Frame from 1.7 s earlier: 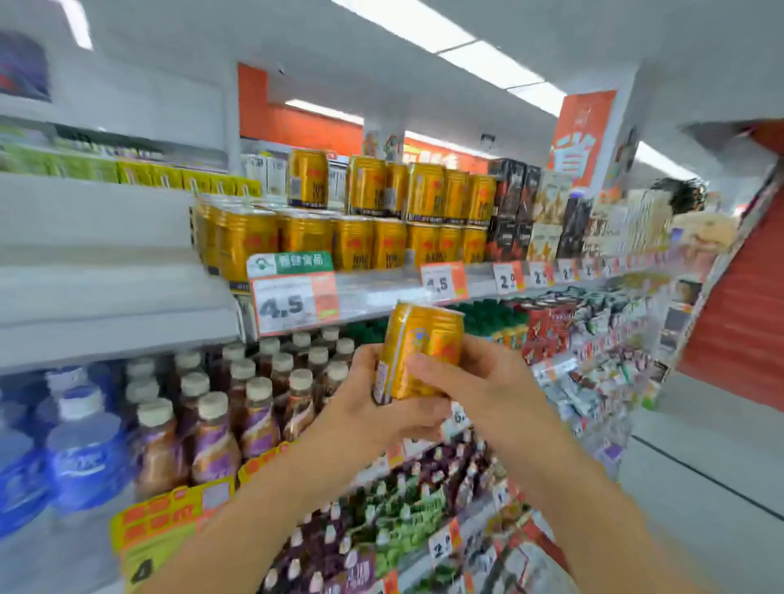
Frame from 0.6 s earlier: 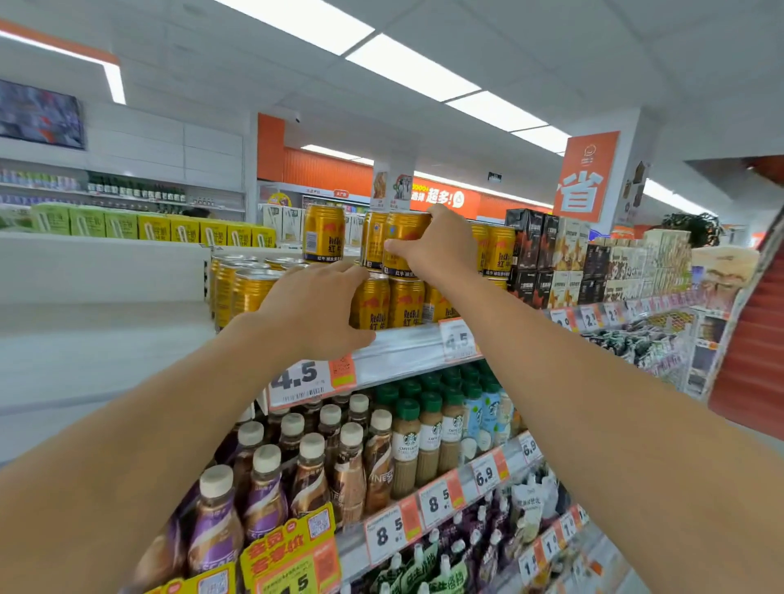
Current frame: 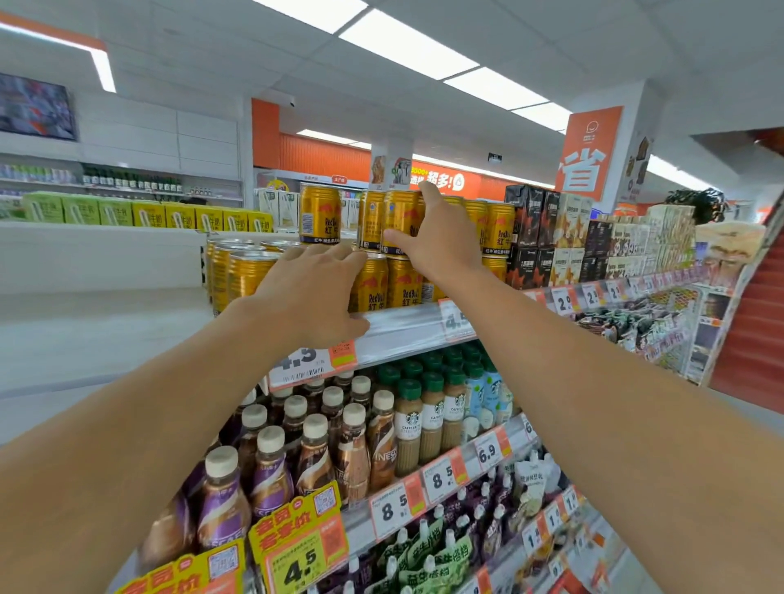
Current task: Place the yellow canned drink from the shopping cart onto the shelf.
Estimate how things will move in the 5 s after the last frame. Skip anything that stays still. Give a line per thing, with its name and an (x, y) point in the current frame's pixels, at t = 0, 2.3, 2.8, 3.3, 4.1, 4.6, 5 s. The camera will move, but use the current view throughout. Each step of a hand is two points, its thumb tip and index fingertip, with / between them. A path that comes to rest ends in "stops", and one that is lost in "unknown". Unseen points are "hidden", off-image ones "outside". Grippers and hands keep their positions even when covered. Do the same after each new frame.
yellow Red Bull can: hidden (378, 240) (337, 203) (342, 214) (337, 215) hidden hidden
left hand: (376, 317)/(366, 252) (370, 314)/(331, 226) (282, 246)/(296, 258) (280, 243)/(301, 246) (279, 246)/(300, 249) outside outside
right hand: (386, 224)/(425, 178) (333, 237)/(372, 208) (305, 200)/(342, 172) (315, 213)/(342, 189) (308, 219)/(343, 180) outside outside

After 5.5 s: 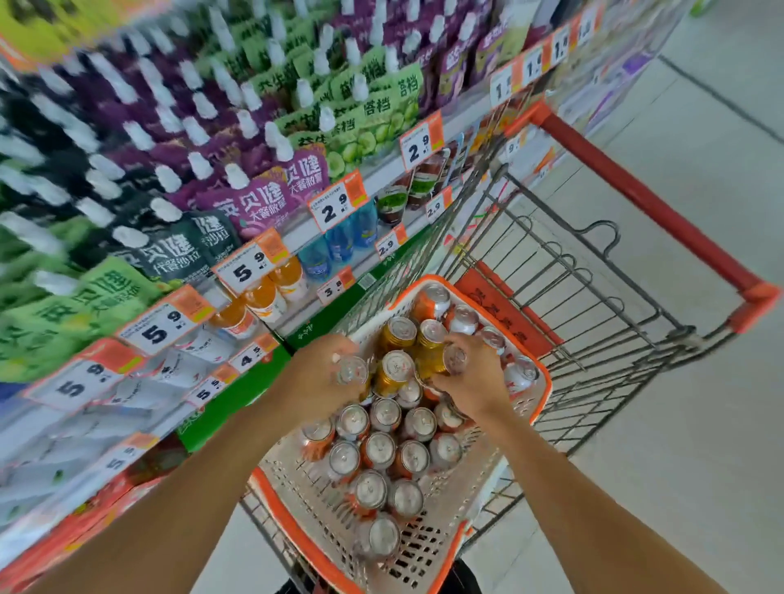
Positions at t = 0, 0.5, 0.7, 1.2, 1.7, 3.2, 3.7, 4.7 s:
yellow Red Bull can: hidden hidden hidden hidden hidden (483, 374) (468, 397) hidden

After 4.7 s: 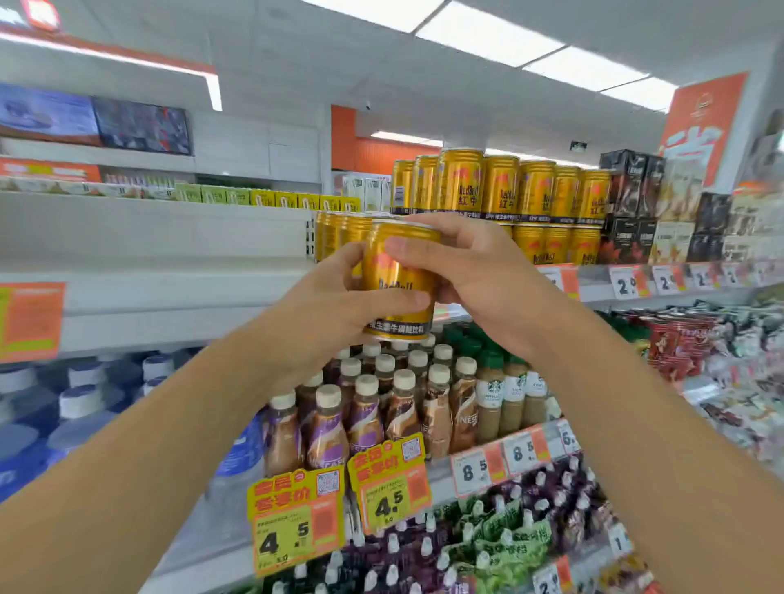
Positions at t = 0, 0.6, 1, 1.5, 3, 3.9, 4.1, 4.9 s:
yellow Red Bull can: (401, 279) (373, 162) (364, 175) (376, 178) hidden hidden hidden hidden
yellow Red Bull can: outside outside outside outside outside outside outside (400, 145)
left hand: (437, 319)/(410, 254) (411, 167)/(369, 148) (391, 177)/(356, 165) (401, 190)/(380, 175) outside outside outside (431, 150)/(402, 154)
right hand: (386, 247)/(391, 227) (411, 161)/(411, 158) (410, 205)/(410, 236) (410, 208)/(401, 226) outside outside outside (424, 141)/(420, 140)

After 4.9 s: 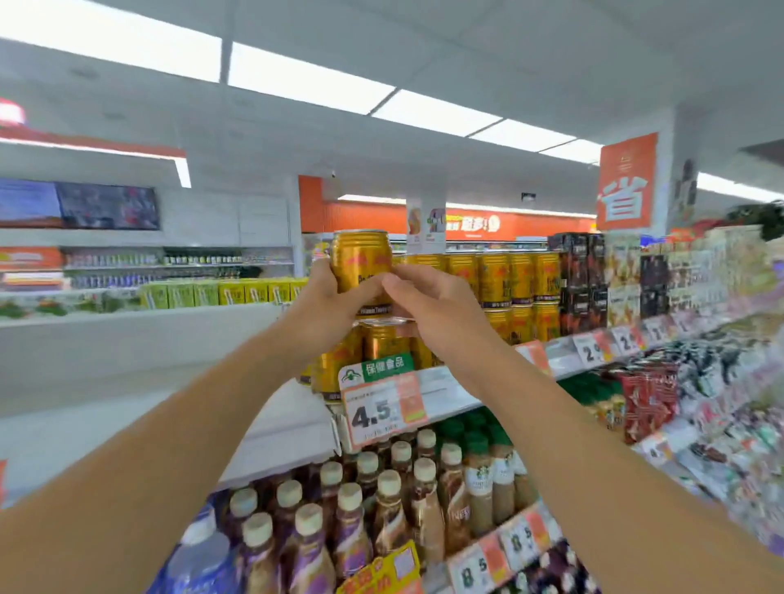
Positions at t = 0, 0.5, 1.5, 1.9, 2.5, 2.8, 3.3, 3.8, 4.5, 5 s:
yellow Red Bull can: (363, 272) (352, 282) (364, 281) hidden hidden hidden hidden (378, 322) hidden hidden
yellow Red Bull can: outside outside outside outside outside outside outside (425, 523) (383, 291) (396, 291)
left hand: (393, 274)/(367, 271) (376, 287)/(359, 278) (395, 290)/(353, 285) outside outside outside outside (441, 510)/(423, 465) (407, 293)/(385, 280) (415, 296)/(370, 274)
right hand: (385, 272)/(382, 265) (409, 331)/(405, 337) (432, 373)/(428, 376) outside outside outside outside (405, 477)/(410, 417) (425, 316)/(425, 309) (447, 331)/(444, 334)

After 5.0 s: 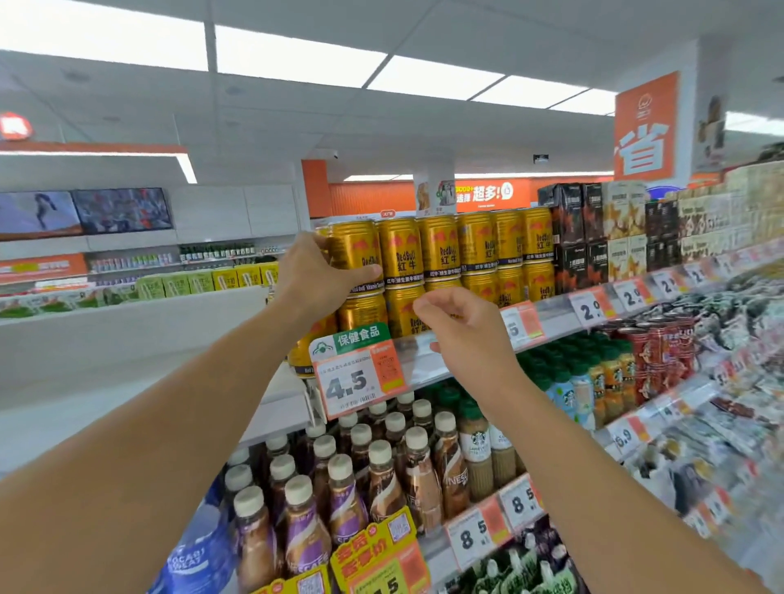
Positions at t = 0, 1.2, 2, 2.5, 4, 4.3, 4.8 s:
yellow Red Bull can: hidden outside (337, 487) (257, 258) (285, 264) stops
left hand: (383, 263)/(338, 245) outside (402, 521)/(360, 448) (283, 263)/(272, 248) (307, 271)/(274, 253) (283, 238)/(255, 237) outside
right hand: (414, 295)/(413, 299) outside (341, 464)/(351, 453) (331, 312)/(326, 304) (343, 323)/(340, 321) (357, 347)/(355, 346) outside

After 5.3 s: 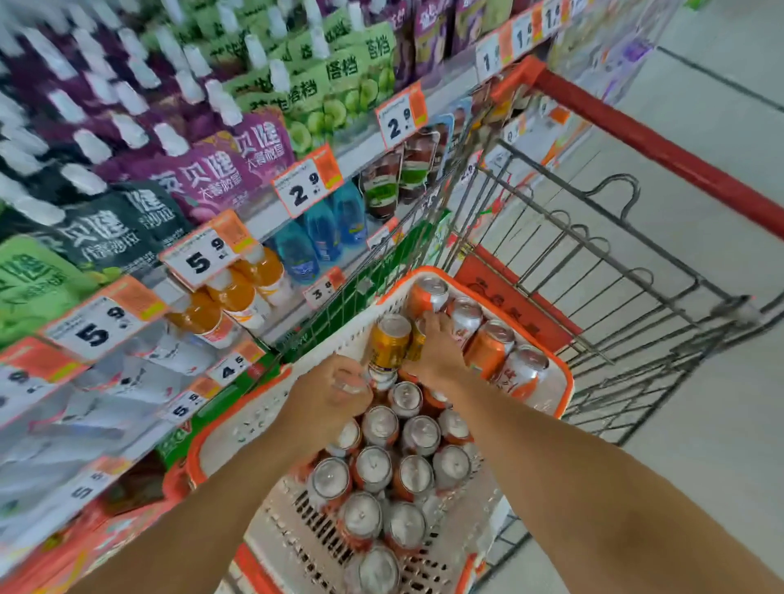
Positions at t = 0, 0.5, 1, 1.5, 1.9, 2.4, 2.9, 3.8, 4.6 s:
left hand: (371, 392)/(366, 377) (414, 368)/(402, 297) unknown
right hand: (407, 364)/(425, 312) (409, 310)/(430, 303) unknown

